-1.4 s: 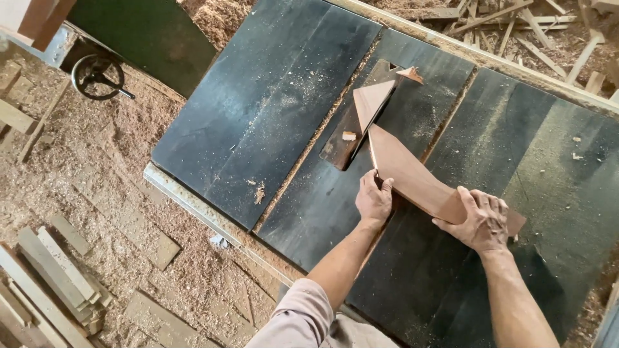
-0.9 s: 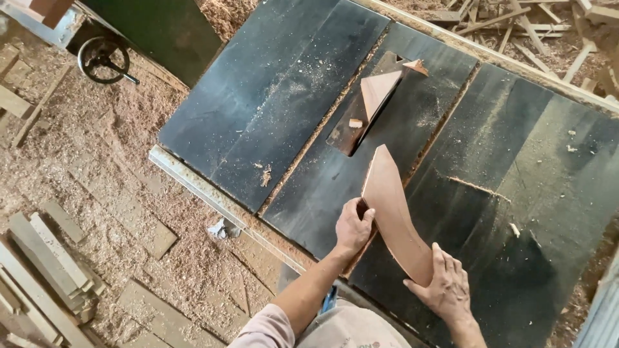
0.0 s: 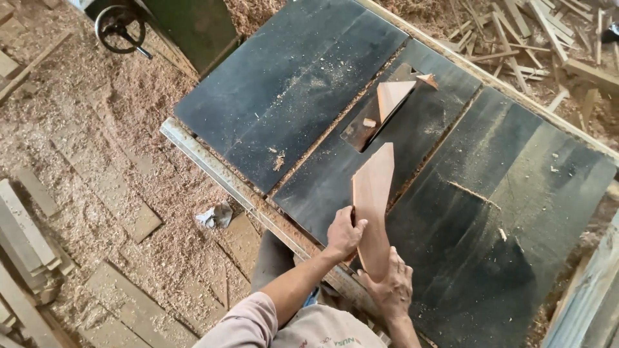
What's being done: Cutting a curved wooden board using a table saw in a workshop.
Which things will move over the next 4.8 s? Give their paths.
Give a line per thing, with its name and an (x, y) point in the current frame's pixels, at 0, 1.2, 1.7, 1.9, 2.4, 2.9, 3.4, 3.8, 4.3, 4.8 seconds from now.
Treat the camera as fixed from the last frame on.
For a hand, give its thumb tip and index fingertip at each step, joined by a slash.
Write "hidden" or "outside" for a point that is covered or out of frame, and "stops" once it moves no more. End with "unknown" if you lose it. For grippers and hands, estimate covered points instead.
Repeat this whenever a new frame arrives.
curved wooden board: (372, 208) (371, 173) (378, 162) (380, 160) (386, 153) (398, 138) (388, 204) (386, 210) (381, 202) (381, 195)
left hand: (364, 221)/(355, 211) (360, 197)/(352, 189) (367, 187)/(360, 181) (370, 185)/(362, 178) (376, 181)/(366, 172) (385, 167)/(375, 166) (373, 211)/(363, 204) (379, 215)/(366, 207) (373, 205)/(362, 196) (373, 196)/(363, 190)
right hand: (362, 273)/(394, 249) (348, 221)/(384, 207) (354, 211)/(390, 198) (357, 210)/(392, 195) (363, 204)/(397, 188) (375, 182)/(409, 171) (382, 264)/(412, 240) (378, 269)/(410, 246) (375, 259)/(406, 237) (378, 253)/(407, 229)

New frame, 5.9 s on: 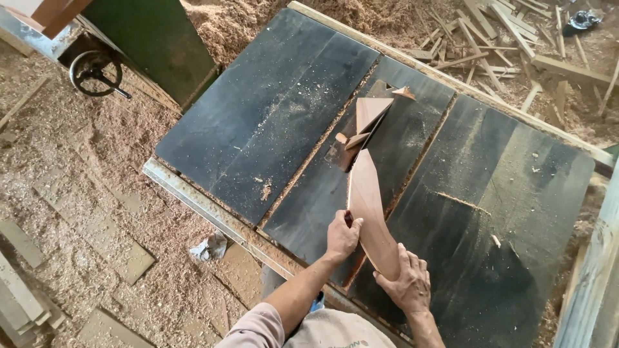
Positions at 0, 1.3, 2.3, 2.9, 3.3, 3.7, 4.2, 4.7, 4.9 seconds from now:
curved wooden board: (369, 215) (368, 214) (372, 205) (368, 213) (371, 204) (374, 199) (365, 215) stops
left hand: (359, 218)/(351, 213) (358, 219)/(351, 213) (363, 207)/(357, 202) (358, 218)/(352, 213) (361, 208)/(355, 203) (365, 203)/(355, 196) (356, 220)/(350, 215) stops
right hand: (375, 272)/(400, 244) (375, 276)/(398, 245) (376, 264)/(401, 235) (372, 275)/(397, 245) (374, 265)/(399, 236) (376, 260)/(401, 230) (371, 278)/(395, 247) stops

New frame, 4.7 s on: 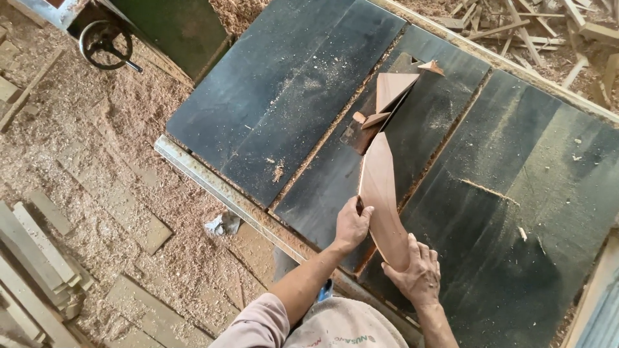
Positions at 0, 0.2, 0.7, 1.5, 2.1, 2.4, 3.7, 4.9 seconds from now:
curved wooden board: (381, 201) (381, 200) (386, 192) (387, 188) (380, 202) (381, 200) (387, 186) (387, 180)
left hand: (371, 207)/(364, 200) (371, 205)/(365, 199) (375, 196)/(368, 190) (376, 192)/(370, 188) (370, 207)/(362, 200) (370, 205)/(362, 197) (377, 189)/(366, 180) (377, 184)/(367, 176)
right hand: (384, 265)/(410, 235) (384, 264)/(411, 233) (386, 255)/(414, 226) (386, 251)/(415, 222) (382, 266)/(409, 236) (383, 265)/(410, 234) (382, 249)/(411, 220) (380, 243)/(410, 215)

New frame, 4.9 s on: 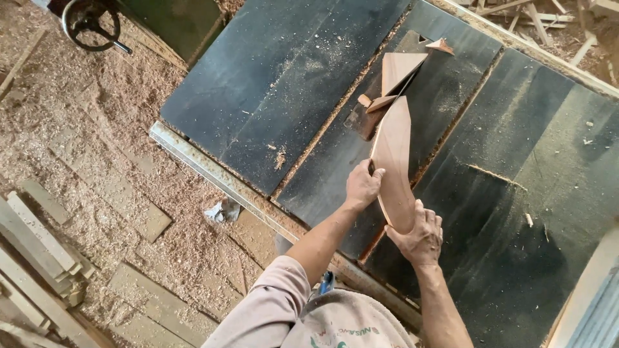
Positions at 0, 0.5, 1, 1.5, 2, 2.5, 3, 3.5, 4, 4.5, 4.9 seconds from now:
curved wooden board: (394, 165) (388, 175) (387, 175) (393, 163) (385, 177) (383, 176) (390, 163) (384, 175) (383, 170) (391, 157) (379, 175)
left hand: (384, 169)/(372, 161) (378, 179)/(368, 173) (375, 178)/(365, 172) (382, 167)/(372, 164) (373, 181)/(364, 178) (371, 180)/(363, 177) (379, 166)/(370, 164) (372, 178)/(364, 176) (372, 184)/(365, 182) (381, 170)/(372, 168) (368, 188)/(361, 187)
right hand: (387, 230)/(417, 201) (383, 239)/(414, 210) (379, 240)/(410, 211) (384, 227)/(415, 199) (377, 243)/(408, 213) (376, 242)/(407, 212) (381, 227)/(412, 199) (375, 240)/(407, 211) (373, 234)/(405, 207) (378, 219)/(412, 193) (368, 239)/(401, 211)

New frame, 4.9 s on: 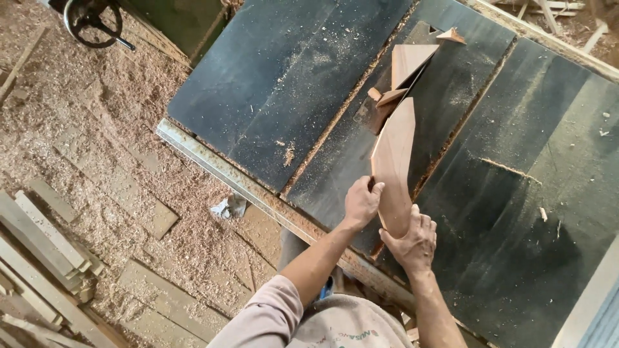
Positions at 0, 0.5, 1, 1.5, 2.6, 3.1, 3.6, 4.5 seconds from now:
curved wooden board: (393, 168) (398, 154) (404, 142) (393, 159) (397, 161) (402, 145) (401, 146) (404, 136)
left hand: (382, 182)/(374, 180) (387, 169)/(379, 168) (393, 157)/(385, 157) (381, 180)/(374, 178) (386, 180)/(378, 176) (391, 171)/(383, 165) (389, 171)/(382, 167) (393, 163)/(386, 159)
right hand: (382, 233)/(416, 204) (385, 219)/(419, 193) (390, 207)/(425, 181) (380, 225)/(414, 198) (383, 228)/(418, 198) (385, 212)/(421, 184) (383, 212)/(420, 184) (383, 200)/(423, 176)

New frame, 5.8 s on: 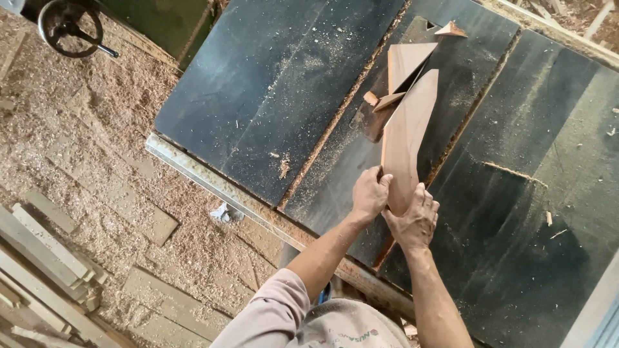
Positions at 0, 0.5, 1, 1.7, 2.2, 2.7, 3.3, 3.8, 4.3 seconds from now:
curved wooden board: (402, 142) (401, 144) (395, 151) (406, 134) (395, 154) (400, 139) (407, 127) (395, 146) (404, 129)
left hand: (391, 175)/(383, 168) (390, 176)/(383, 170) (383, 185)/(377, 177) (393, 166)/(386, 161) (382, 188)/(376, 181) (387, 179)/(379, 170) (393, 165)/(386, 160) (379, 188)/(374, 182) (388, 171)/(382, 164)
right hand: (384, 211)/(422, 184) (384, 209)/(421, 185) (376, 216)/(414, 192) (384, 199)/(424, 175) (376, 220)/(413, 192) (380, 200)/(416, 180) (386, 187)/(423, 168) (374, 204)/(411, 188) (382, 183)/(417, 171)

